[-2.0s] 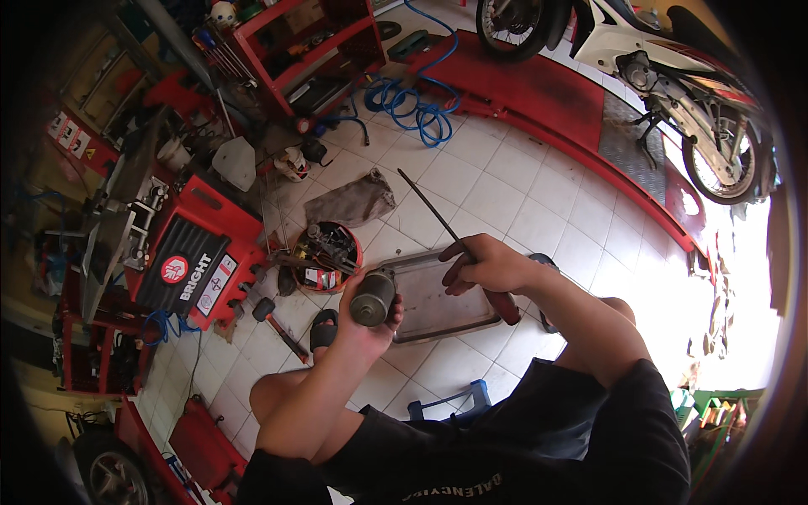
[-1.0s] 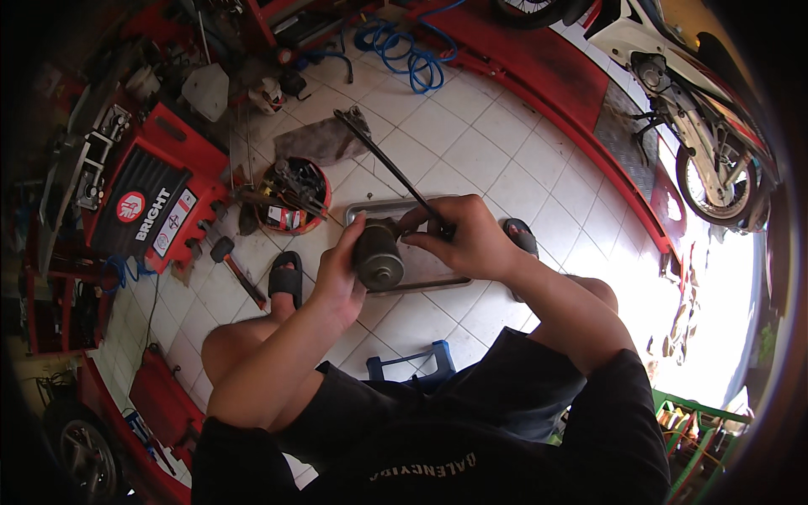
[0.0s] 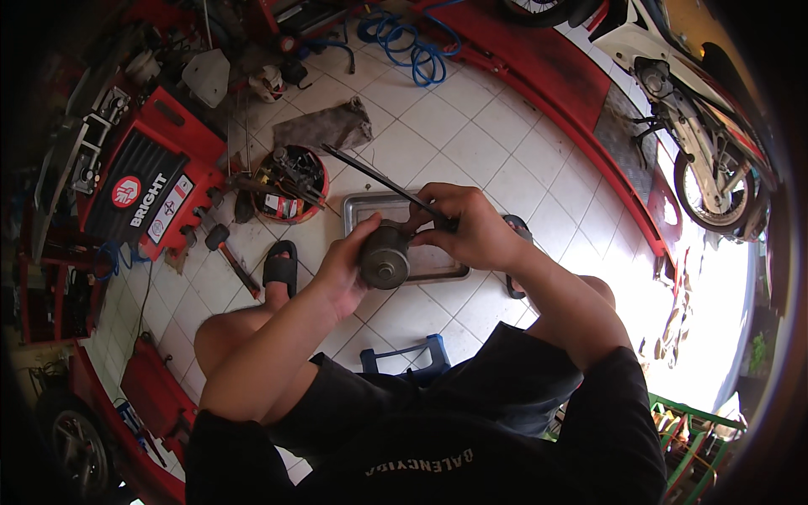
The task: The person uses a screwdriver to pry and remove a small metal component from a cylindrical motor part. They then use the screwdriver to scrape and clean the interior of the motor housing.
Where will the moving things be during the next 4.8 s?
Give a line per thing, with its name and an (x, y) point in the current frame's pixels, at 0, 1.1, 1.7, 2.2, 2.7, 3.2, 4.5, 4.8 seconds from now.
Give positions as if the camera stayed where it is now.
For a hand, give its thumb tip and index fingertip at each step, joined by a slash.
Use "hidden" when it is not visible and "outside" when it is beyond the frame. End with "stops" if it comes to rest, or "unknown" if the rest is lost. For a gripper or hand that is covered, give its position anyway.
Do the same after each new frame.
cylindrical metal starter motor: (385, 255) (387, 270) (384, 270) (387, 280) (386, 280) (387, 282) (388, 279) (384, 264)
long red-handled screwdriver: (410, 198) (410, 235) (402, 240) (404, 244) (409, 253) (407, 252) (396, 248) (392, 234)
left hand: (371, 213)/(390, 230) (382, 227)/(407, 249) (383, 227)/(406, 247) (389, 237)/(405, 246) (385, 235)/(401, 244) (389, 238)/(401, 244) (391, 233)/(403, 241) (375, 217)/(391, 225)
right hand: (422, 244)/(414, 227) (436, 260)/(431, 243) (434, 266)/(426, 241) (434, 276)/(436, 253) (441, 273)/(431, 253) (437, 275)/(431, 252) (433, 270)/(427, 248) (430, 251)/(428, 225)

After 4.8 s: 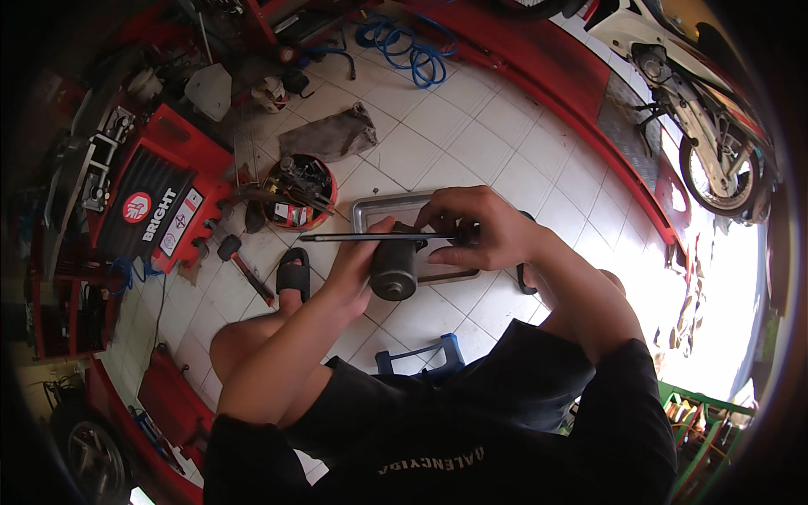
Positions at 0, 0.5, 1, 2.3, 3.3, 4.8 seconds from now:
cylindrical metal starter motor: (395, 266) (337, 194) (337, 196) (347, 200) (354, 206) (356, 210)
long red-handled screwdriver: (401, 236) (437, 240) (429, 260) stops
left hand: (385, 220)/(401, 227) (305, 156)/(324, 162) (300, 161)/(322, 170) (322, 166)/(328, 164) (336, 174)/(331, 166) (345, 181)/(339, 178)
right hand: (439, 252)/(437, 226) (441, 247)/(428, 253) (432, 266)/(421, 270) (421, 254)/(419, 261) stops

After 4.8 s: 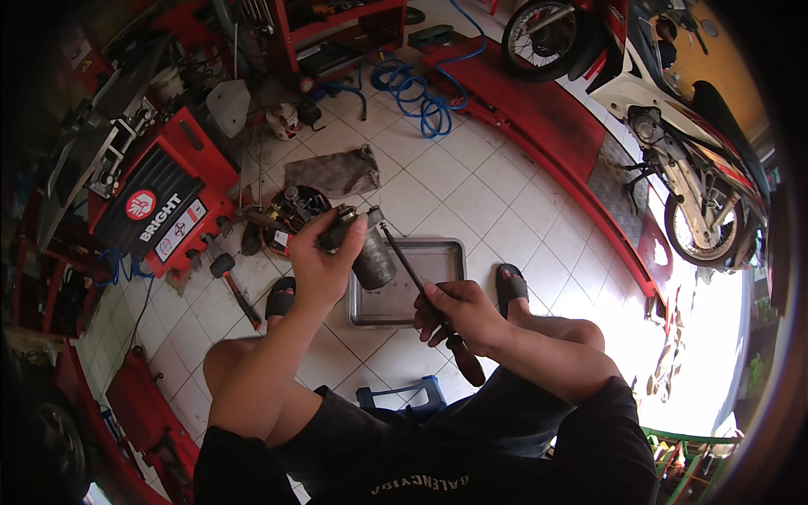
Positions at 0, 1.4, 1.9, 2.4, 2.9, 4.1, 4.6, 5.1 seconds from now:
cylindrical metal starter motor: (367, 250) (376, 255) (378, 257) (380, 259) (378, 258) (385, 265) stops
long red-handled screwdriver: (431, 303) (434, 303) (435, 311) (436, 312) (437, 314) (441, 316) (443, 318) (442, 324)
left hand: (362, 222)/(354, 218) (368, 226)/(363, 228) (372, 227)/(367, 227) (372, 228)/(367, 228) (371, 227)/(366, 225) (377, 233)/(373, 237) stops

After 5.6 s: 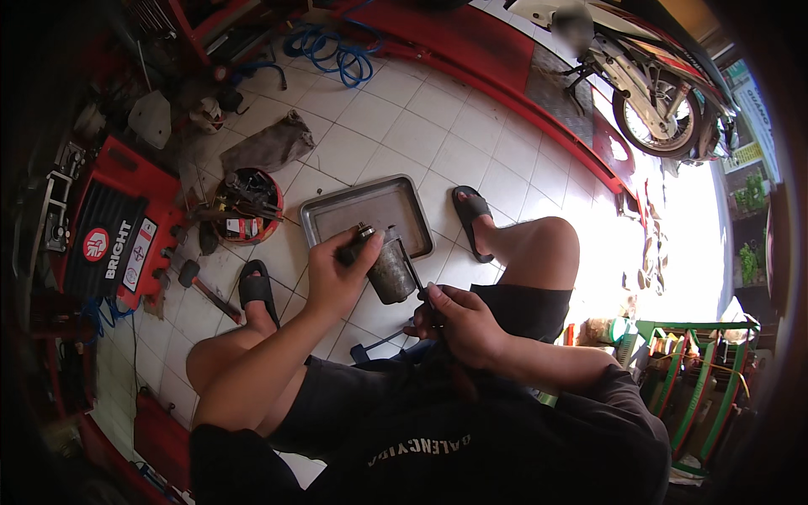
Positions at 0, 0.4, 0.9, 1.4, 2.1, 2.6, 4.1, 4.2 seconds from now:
cylindrical metal starter motor: (388, 268) (388, 262) (361, 240) (353, 254) (354, 252) (329, 236) (130, 273) (132, 271)
long red-handled screwdriver: (432, 311) (444, 330) (449, 288) (439, 309) (438, 302) (422, 281) (339, 236) (341, 235)
left hand: (378, 239)/(376, 237) (376, 233)/(376, 231) (344, 213)/(351, 202) (337, 204)/(353, 217) (334, 201)/(350, 220) (304, 184)/(324, 203) (124, 250)/(124, 236) (125, 250)/(125, 236)
right hand: (431, 291)/(418, 305) (450, 367)/(455, 341) (473, 328)/(478, 296) (472, 347)/(449, 320) (468, 343)/(455, 318) (457, 325)/(437, 302) (348, 246)/(349, 243) (349, 247)/(349, 244)

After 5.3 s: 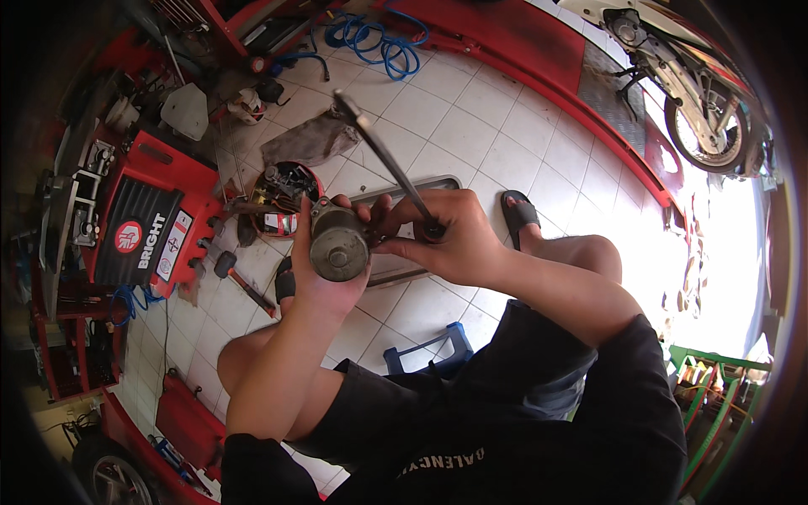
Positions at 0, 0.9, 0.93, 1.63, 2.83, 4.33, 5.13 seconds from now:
cylindrical metal starter motor: (341, 240) (355, 230) (357, 230) (362, 239) (360, 239) (288, 218) (326, 183)
long red-handled screwdriver: (409, 189) (394, 206) (393, 206) (369, 216) (387, 243) (485, 137) (442, 180)
left hand: (301, 198)/(342, 203) (319, 199)/(349, 198) (320, 199)/(351, 198) (326, 206)/(358, 206) (329, 207)/(358, 210) (268, 201)/(291, 191) (272, 184)/(300, 173)
right hand: (388, 253)/(392, 232) (393, 244)/(392, 220) (393, 244)/(392, 220) (390, 254)/(391, 224) (393, 258)/(388, 230) (473, 139)/(472, 90) (453, 184)/(431, 156)

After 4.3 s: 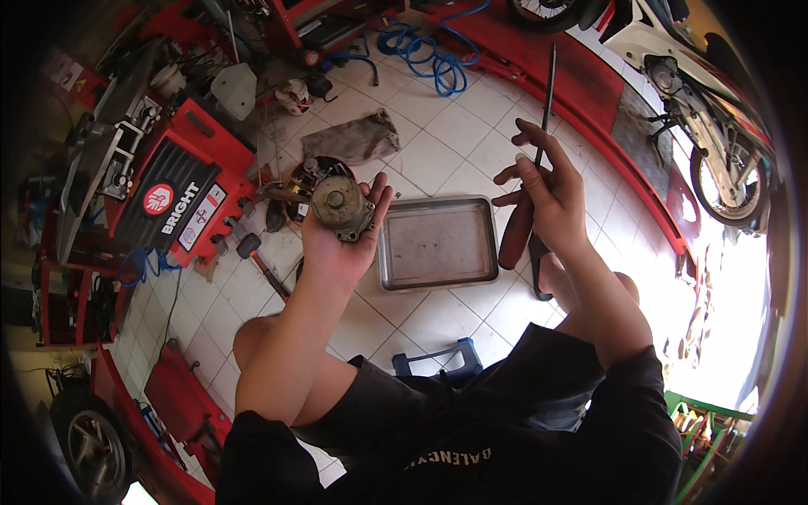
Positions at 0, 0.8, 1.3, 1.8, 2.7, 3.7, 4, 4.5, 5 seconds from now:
cylindrical metal starter motor: (341, 207) (382, 181) (345, 202) (385, 217) (399, 225) (412, 233) (414, 235) stops
long red-handled screwdriver: (537, 164) (492, 196) (507, 195) (551, 231) (540, 241) (533, 232) (529, 216) (523, 214) (533, 224)
left hand: (324, 187)/(350, 181) (329, 172)/(357, 167) (312, 181)/(347, 174) (352, 190)/(383, 184) (361, 200)/(392, 201) (376, 209)/(406, 209) (381, 211)/(414, 212) stops
right hand: (527, 164)/(530, 121) (505, 200)/(484, 173) (468, 214)/(452, 206) (497, 227)/(478, 229) (486, 238)/(473, 237) (474, 246)/(464, 207) (474, 239)/(461, 201) (475, 238)/(461, 219) (482, 239)/(463, 195)

